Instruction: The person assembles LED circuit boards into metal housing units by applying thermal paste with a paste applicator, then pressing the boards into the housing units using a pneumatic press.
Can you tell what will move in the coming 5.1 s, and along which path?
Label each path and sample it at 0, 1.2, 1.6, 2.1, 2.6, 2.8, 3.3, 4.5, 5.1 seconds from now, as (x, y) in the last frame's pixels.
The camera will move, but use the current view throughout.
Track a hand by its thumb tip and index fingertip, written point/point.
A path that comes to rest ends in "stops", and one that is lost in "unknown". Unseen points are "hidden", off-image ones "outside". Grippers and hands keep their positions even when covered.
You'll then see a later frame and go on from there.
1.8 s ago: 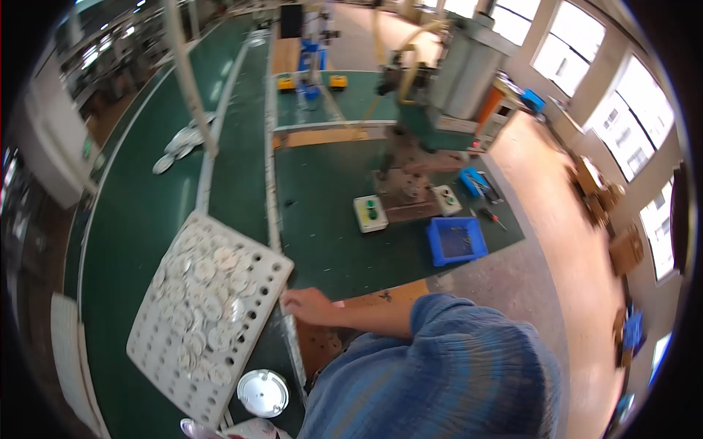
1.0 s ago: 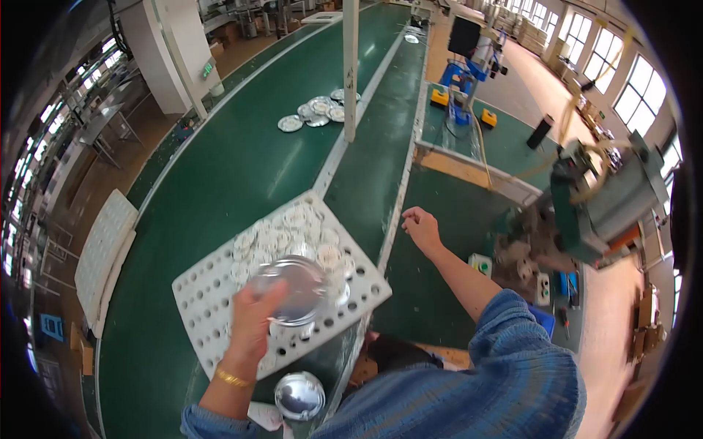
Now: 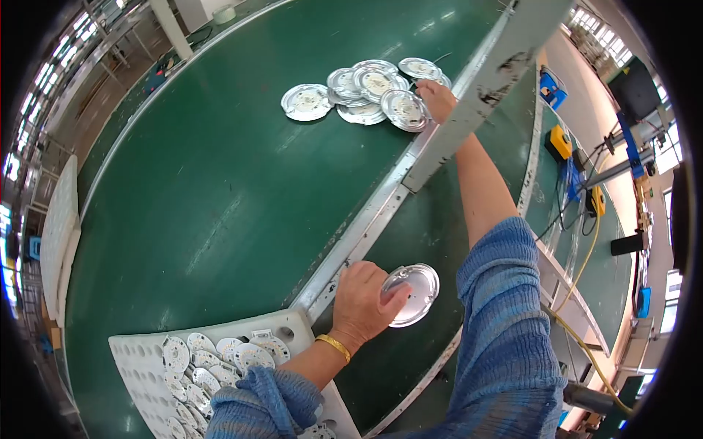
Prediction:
pair of metal housings with LED boards: (391, 95) (381, 97) (384, 94) (442, 87) (452, 92) stops
metal housing with LED board: hidden hidden hidden (374, 70) (375, 69) (387, 68) (395, 69) stops
small pile of metal housings with LED boards: (351, 93) (351, 93) (351, 93) (351, 93) (351, 93) (351, 93) (351, 93) (362, 84) (374, 90)
right hand: (422, 88)/(419, 87) (381, 92)/(387, 65) (398, 83)/(401, 82) (468, 81)/(472, 80) (388, 92)/(384, 79) (392, 87)/(398, 78) (394, 86)/(402, 75) (381, 104)/(376, 89) (461, 226)/(453, 220)

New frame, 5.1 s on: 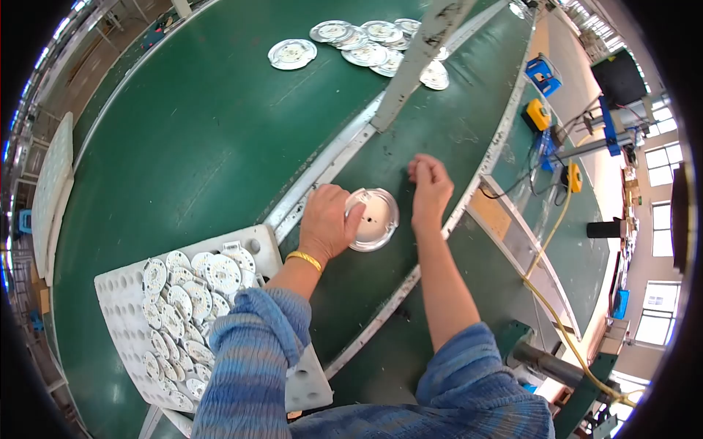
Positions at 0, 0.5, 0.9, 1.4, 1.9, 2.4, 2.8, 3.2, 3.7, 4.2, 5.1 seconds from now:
round silver metal housing: (370, 219) (240, 356) outside outside outside outside outside outside outside outside outside
white thermal paste piping bag: hidden hidden (180, 422) (180, 422) (178, 422) outside outside outside outside outside outside
left hand: (361, 206)/(350, 204) (210, 359)/(214, 340) outside outside outside outside outside outside outside outside outside
right hand: (421, 163)/(415, 157) (403, 205)/(402, 194) (412, 285)/(409, 275) outside (171, 418)/(168, 410) (177, 438)/(169, 433) outside/(173, 438) outside/(166, 437) outside outside outside

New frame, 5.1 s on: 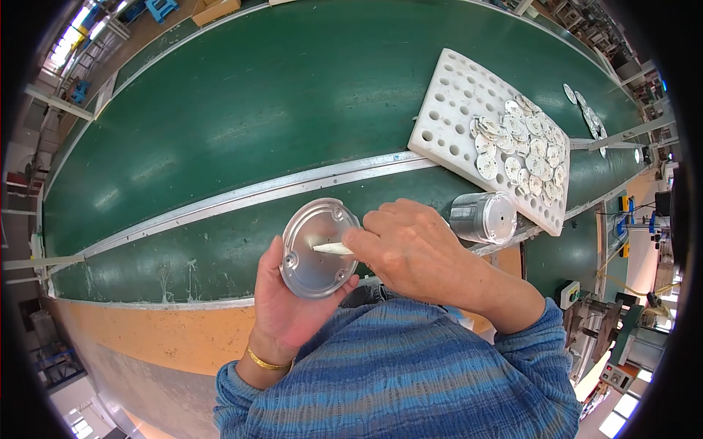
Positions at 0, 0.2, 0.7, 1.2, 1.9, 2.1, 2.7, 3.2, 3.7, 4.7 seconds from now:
right hand: (368, 253)/(367, 246) (367, 254)/(363, 246) (368, 252)/(363, 247) (371, 257)/(370, 251) (375, 256)/(377, 254) (376, 258)/(376, 255) (377, 259)/(377, 256) (375, 260)/(373, 255) (370, 252)/(367, 248) (377, 256)/(375, 253)

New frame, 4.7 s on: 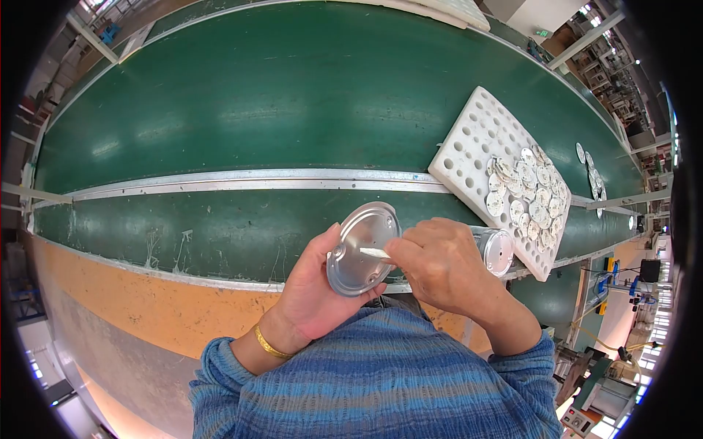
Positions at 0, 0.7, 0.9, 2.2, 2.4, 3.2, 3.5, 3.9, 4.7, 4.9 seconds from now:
white thermal paste piping bag: (381, 255) (414, 266) (414, 265) (386, 269) (391, 270) (409, 254) (414, 256) (412, 247) (420, 240) (423, 244)
right hand: (406, 262)/(408, 258) (413, 254)/(405, 241) (421, 246)/(408, 239) (397, 268)/(397, 260) (405, 268)/(403, 261) (410, 255)/(413, 246) (412, 241)/(412, 233) (450, 196)/(419, 203) (431, 214)/(422, 191) (417, 227)/(410, 203)

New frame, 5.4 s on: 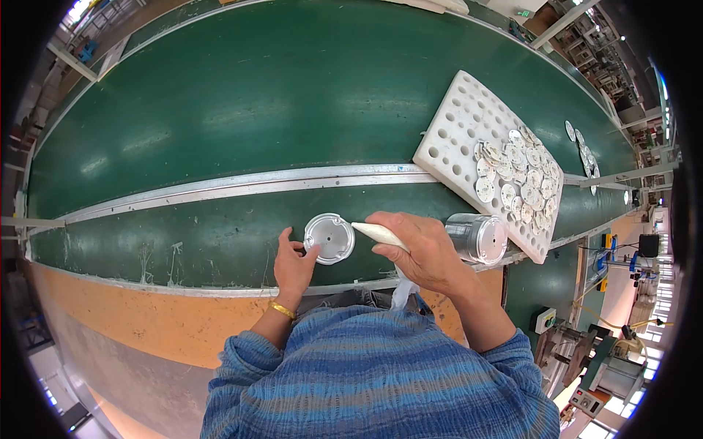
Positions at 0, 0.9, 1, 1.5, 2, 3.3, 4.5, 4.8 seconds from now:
round silver metal housing: (328, 238) (331, 232) (330, 231) (336, 251) (338, 265) (343, 271) stops
white thermal paste piping bag: (391, 241) (380, 233) (378, 233) (366, 244) (368, 255) (370, 262) (376, 261) (381, 262)
left hand: (316, 249)/(289, 230) (310, 235)/(307, 224) (311, 232)/(310, 222) (315, 228)/(318, 217) (313, 239)/(320, 227) (321, 242)/(327, 226) stops
right hand: (375, 249)/(375, 220) (377, 245)/(384, 226) (375, 246)/(381, 227) (379, 257)/(393, 240) (394, 262)/(402, 251) (401, 264)/(404, 259) (408, 268)/(408, 262) (410, 271)/(412, 265)

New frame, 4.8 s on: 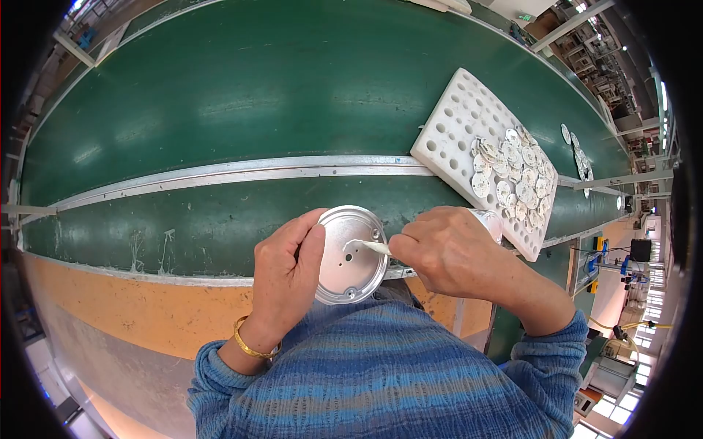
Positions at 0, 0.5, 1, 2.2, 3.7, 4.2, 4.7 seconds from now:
round silver metal housing: (348, 255) (346, 252) (344, 249) hidden (422, 236) (415, 213) (523, 228)
white thermal paste piping bag: (382, 248) (396, 246) (393, 243) (382, 256) (454, 257) (521, 297) (567, 289)
right hand: (412, 257)/(414, 252) (397, 256)/(424, 242) (403, 253)/(424, 241) (411, 264)/(416, 258) (439, 270)/(451, 246) (534, 300)/(521, 278) (574, 285)/(564, 270)

